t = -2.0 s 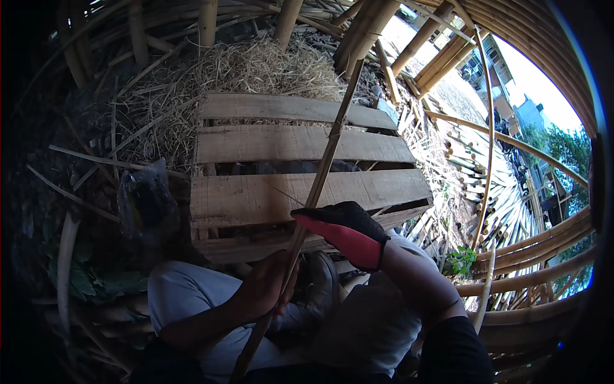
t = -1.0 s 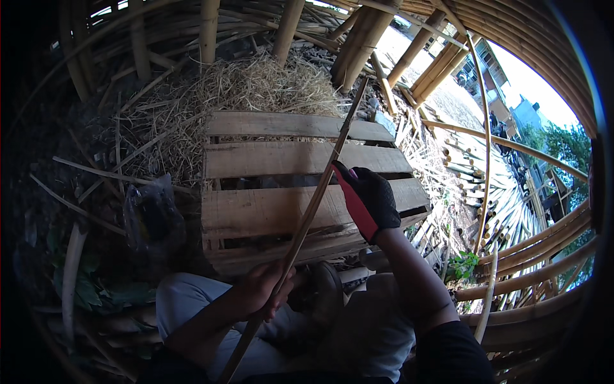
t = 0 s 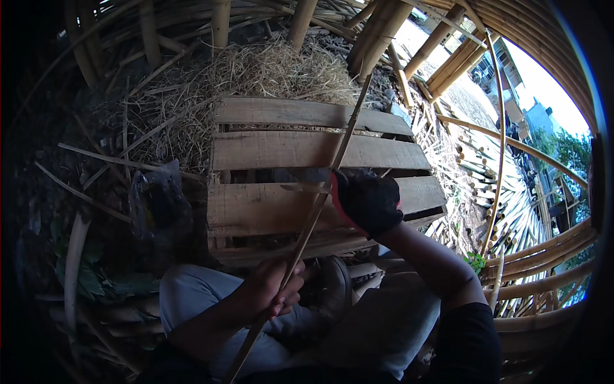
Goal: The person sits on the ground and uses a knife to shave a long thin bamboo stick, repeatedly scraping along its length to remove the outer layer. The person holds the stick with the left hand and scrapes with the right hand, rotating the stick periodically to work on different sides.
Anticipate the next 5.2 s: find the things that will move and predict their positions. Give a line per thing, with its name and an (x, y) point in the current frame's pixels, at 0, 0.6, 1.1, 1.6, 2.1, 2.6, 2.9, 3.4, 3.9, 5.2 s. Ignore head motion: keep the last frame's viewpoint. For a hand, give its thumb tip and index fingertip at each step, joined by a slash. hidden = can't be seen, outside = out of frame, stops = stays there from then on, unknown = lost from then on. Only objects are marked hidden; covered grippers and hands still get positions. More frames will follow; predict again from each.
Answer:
long thin bamboo stick: (312, 219) (315, 217) (308, 218) (309, 218) (314, 218) (310, 220) (323, 224) (325, 227) (305, 221) (314, 212)
knife with pink handle: (315, 188) (305, 224) (304, 212) (327, 162) (310, 197) (316, 203) (322, 183) (339, 186) (303, 188) (336, 176)
left hand: (294, 253)/(297, 275) (296, 254)/(298, 278) (288, 255)/(292, 272) (293, 257)/(295, 272) (296, 256)/(298, 276) (311, 287)/(310, 261) (317, 290)/(321, 265) (320, 258)/(317, 256) (294, 248)/(308, 259) (304, 279)/(302, 271)
right hand: (330, 178)/(344, 189) (332, 202)/(344, 205) (325, 201)/(335, 211) (340, 158)/(353, 179) (327, 187)/(340, 201) (317, 222)/(343, 224) (334, 214)/(327, 199) (336, 207)/(334, 212) (310, 202)/(322, 217) (339, 187)/(334, 166)

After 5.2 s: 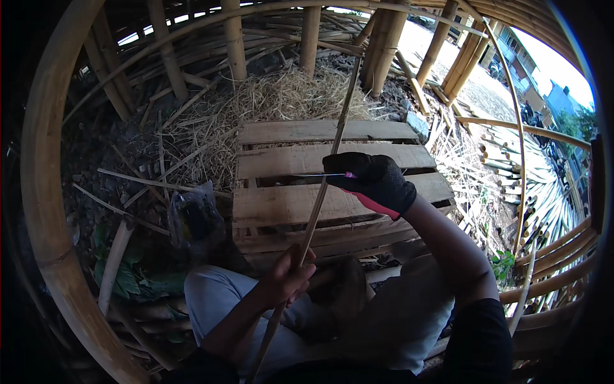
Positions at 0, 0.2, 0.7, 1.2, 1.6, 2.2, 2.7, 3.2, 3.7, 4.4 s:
long thin bamboo stick: (317, 206) (320, 212) (316, 213) (332, 200) (329, 206) (307, 209) (292, 207) (298, 206) (298, 210) (311, 216)
knife with pink handle: (331, 175) (319, 197) (311, 191) (334, 173) (324, 208) (341, 204) (352, 207) (378, 214) (374, 214) (303, 244)
left hand: (312, 266)/(313, 261) (315, 261)/(317, 254) (309, 259)/(314, 248) (303, 261)/(312, 243) (299, 268)/(319, 269) (295, 264)/(301, 269) (268, 255)/(286, 269) (271, 255)/(289, 270) (273, 255)/(291, 269) (286, 263)/(301, 277)
right hand: (333, 183)/(330, 167) (332, 198)/(324, 187) (334, 182)/(329, 178) (353, 160)/(356, 157) (339, 189)/(344, 189) (341, 199)/(336, 195) (375, 200)/(367, 196) (396, 206)/(400, 204) (377, 208)/(382, 206) (324, 245)/(325, 233)

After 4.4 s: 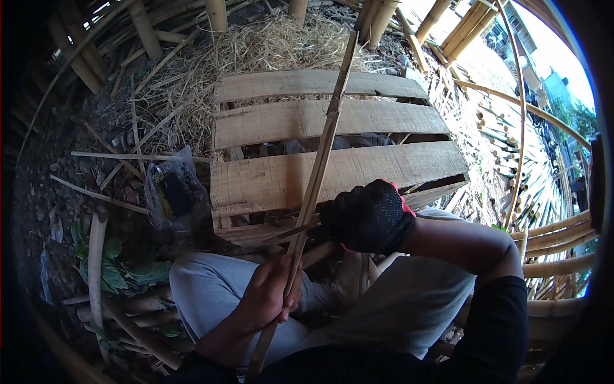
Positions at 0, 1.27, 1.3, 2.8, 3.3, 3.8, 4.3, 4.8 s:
long thin bamboo stick: (313, 192) (309, 198) (310, 198) (332, 203) (319, 199) (328, 199) (331, 196) (337, 193)
knife with pink handle: (303, 228) (317, 151) (317, 150) (357, 133) (352, 97) (335, 104) (386, 64) (347, 104)
left hand: (283, 254)/(302, 269) (284, 259)/(300, 276) (283, 259)/(299, 276) (301, 260)/(311, 275) (293, 256)/(304, 272) (297, 258)/(310, 277) (300, 257)/(312, 274) (302, 257)/(314, 273)
right hand: (328, 228)/(331, 214) (341, 150)/(345, 146) (334, 167)/(338, 161) (359, 130)/(377, 129) (355, 113)/(364, 112) (344, 115)/(353, 115) (376, 90)/(368, 106) (352, 116)/(363, 116)

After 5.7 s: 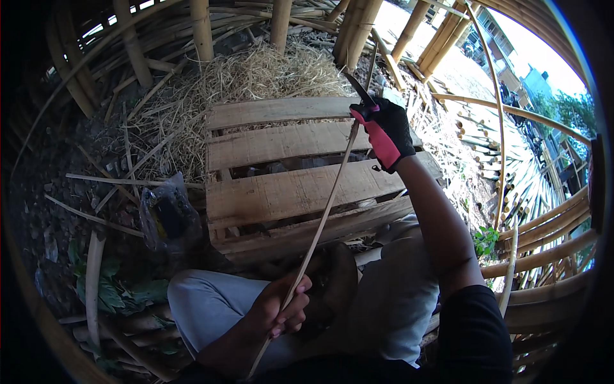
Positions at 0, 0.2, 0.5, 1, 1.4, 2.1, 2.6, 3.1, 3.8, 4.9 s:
long thin bamboo stick: (330, 204) (327, 204) (326, 204) (296, 204) (298, 205) (302, 210) (299, 208) (308, 205) (327, 202) (329, 206)
knife with pink handle: (363, 94) (369, 84) (423, 87) (328, 140) (292, 220) (335, 140) (300, 179) (317, 160) (362, 136) (348, 140)
left hand: (293, 276)/(298, 292) (297, 281)/(300, 291) (302, 277)/(304, 283) (275, 260)/(286, 276) (280, 267)/(289, 280) (280, 269)/(291, 281) (281, 269)/(288, 283) (286, 270)/(293, 287) (295, 277)/(302, 297) (296, 276)/(303, 295)
right hand: (351, 106)/(361, 121) (359, 95)/(369, 111) (417, 91)/(412, 100) (342, 133)/(348, 155) (309, 198)/(310, 188) (333, 130)/(351, 147) (311, 153)/(334, 164) (335, 135)/(351, 151) (376, 130)/(380, 127) (354, 146)/(361, 163)

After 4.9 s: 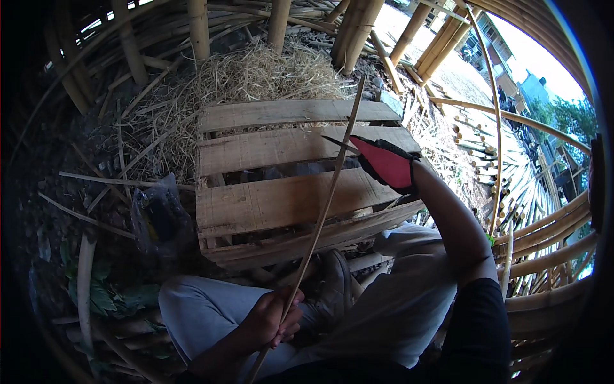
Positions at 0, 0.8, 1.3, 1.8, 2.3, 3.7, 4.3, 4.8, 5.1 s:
long thin bamboo stick: (324, 215) (316, 217) (322, 226) (302, 217) (306, 219) (299, 225) stops
knife with pink handle: (345, 146) (343, 140) (326, 170) (304, 209) (300, 192) (311, 162) (315, 156) (295, 219) (298, 220)
left hand: (289, 287)/(296, 306) (288, 280)/(294, 298) (295, 285)/(301, 301) (282, 271)/(293, 287) (283, 276)/(296, 292) (277, 277)/(289, 293) stops
right hand: (352, 152)/(358, 170) (356, 122)/(370, 151) (395, 108)/(402, 130) (323, 222)/(329, 215) (319, 209)/(325, 205) (320, 161)/(336, 172) (325, 156)/(342, 170) (315, 184)/(331, 187) (315, 204)/(332, 209)

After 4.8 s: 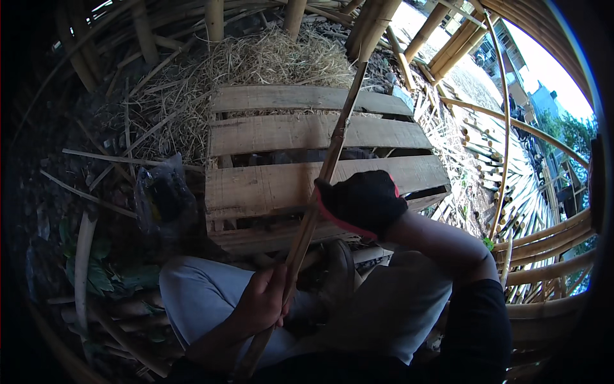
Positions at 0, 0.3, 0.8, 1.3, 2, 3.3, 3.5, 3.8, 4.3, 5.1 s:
long thin bamboo stick: (313, 209) (313, 211) (315, 207) (318, 211) (311, 203) (311, 201) (306, 202) (300, 206) (298, 196) (292, 202)
knife with pink handle: (305, 205) (309, 206) (301, 229) (275, 207) (307, 136) (293, 235) (292, 225) (290, 214) (277, 217) (280, 195)
left hand: (285, 264)/(296, 285) (285, 265)/(296, 284) (288, 263)/(297, 278) (291, 268)/(299, 287) (281, 260)/(290, 282) (282, 259)/(294, 284) (280, 255)/(292, 278) (277, 248)/(293, 269) (273, 255)/(286, 278) (268, 253)/(275, 279)
right hand: (329, 171)/(344, 176) (328, 191)/(343, 198) (307, 211)/(333, 205) (291, 201)/(322, 197) (323, 147)/(340, 155) (312, 207)/(332, 220) (312, 204)/(324, 208) (310, 190)/(322, 194) (303, 178)/(327, 196) (300, 171)/(314, 184)

